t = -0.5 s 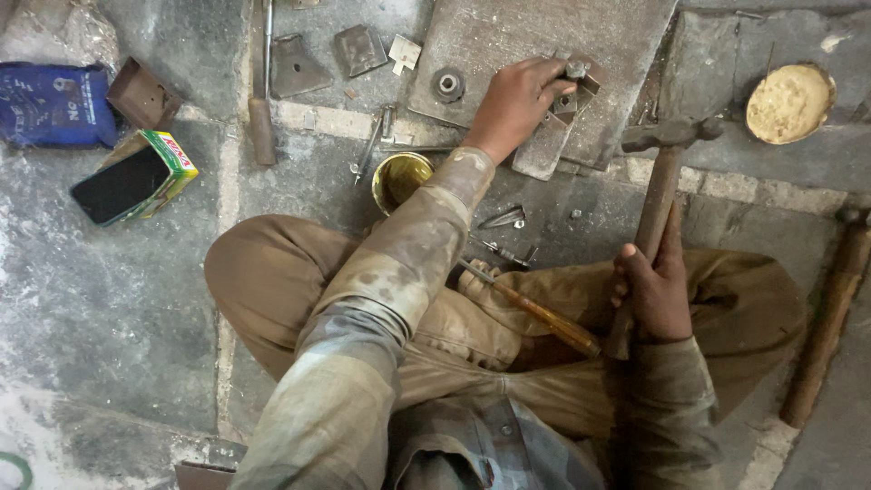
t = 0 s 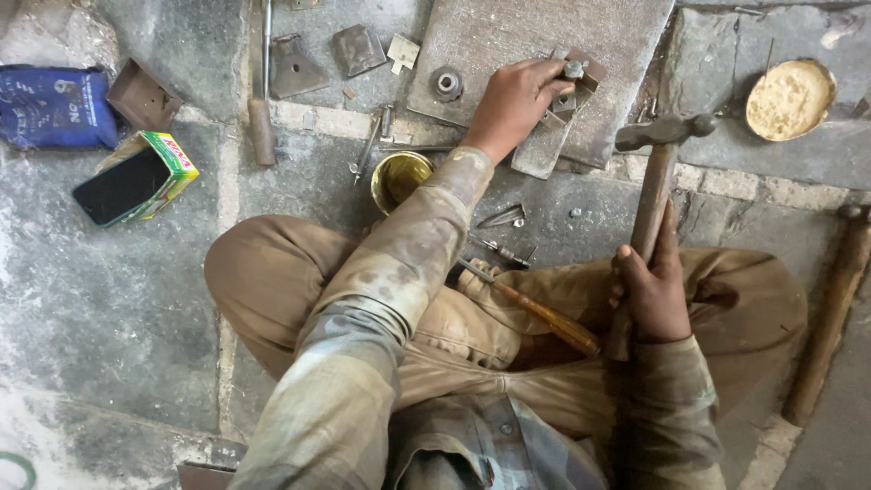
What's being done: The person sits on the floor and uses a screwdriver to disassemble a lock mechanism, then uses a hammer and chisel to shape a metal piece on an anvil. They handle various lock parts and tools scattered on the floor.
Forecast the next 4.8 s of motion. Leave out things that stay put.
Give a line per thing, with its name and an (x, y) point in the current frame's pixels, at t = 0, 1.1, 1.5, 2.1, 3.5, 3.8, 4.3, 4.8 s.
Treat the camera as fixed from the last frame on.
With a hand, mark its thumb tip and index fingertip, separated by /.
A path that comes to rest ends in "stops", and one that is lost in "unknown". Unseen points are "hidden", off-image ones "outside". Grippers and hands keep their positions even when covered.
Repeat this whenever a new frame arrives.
ball-peen hammer with dull wooden handle: (653, 204) (649, 224) (645, 230) (632, 218) (656, 259) (656, 250) (652, 246) (661, 236)
short steel punch: (572, 72) (563, 72) (574, 78) (577, 81) (614, 83) (608, 99) (607, 91) (608, 84)
left hand: (571, 89)/(564, 70) (564, 87)/(560, 75) (571, 95)/(566, 78) (575, 100)/(566, 86) (604, 89)/(623, 70) (600, 120)/(603, 103) (597, 105)/(601, 91) (598, 96)/(602, 81)
right hand: (622, 254)/(670, 204) (617, 289)/(668, 228) (615, 287)/(666, 237) (609, 275)/(659, 215) (629, 300)/(677, 253) (628, 292)/(674, 245) (627, 291)/(675, 243) (625, 292)/(686, 238)

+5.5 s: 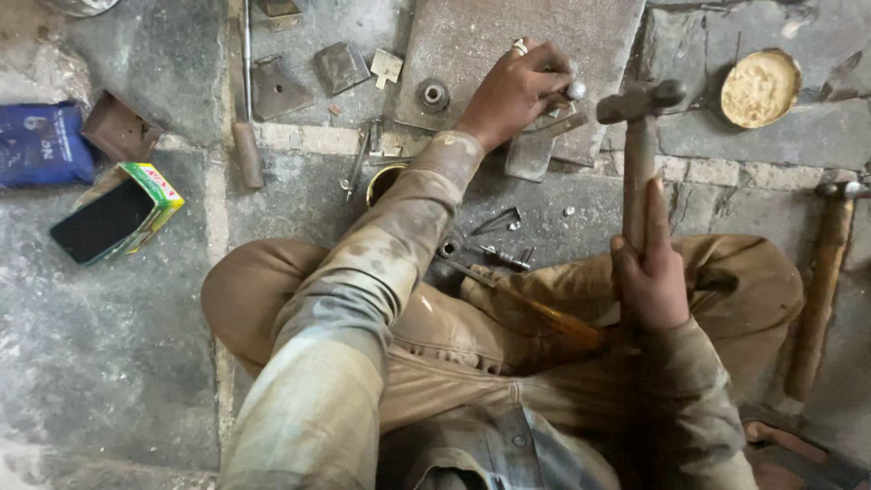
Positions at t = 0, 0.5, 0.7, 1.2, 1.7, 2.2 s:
ball-peen hammer with dull wooden handle: (638, 184) (638, 190) (634, 182) (628, 157) (663, 246) (636, 167)
left hand: (563, 103)/(568, 90) (559, 97)/(562, 77) (553, 97)/(559, 77) (551, 94)/(560, 76) (579, 195)/(571, 184) (615, 273)/(639, 202)
right hand: (619, 243)/(659, 181) (615, 256)/(657, 199) (616, 248)/(660, 182) (617, 216)/(653, 146) (667, 246)/(669, 220) (705, 293)/(782, 271)

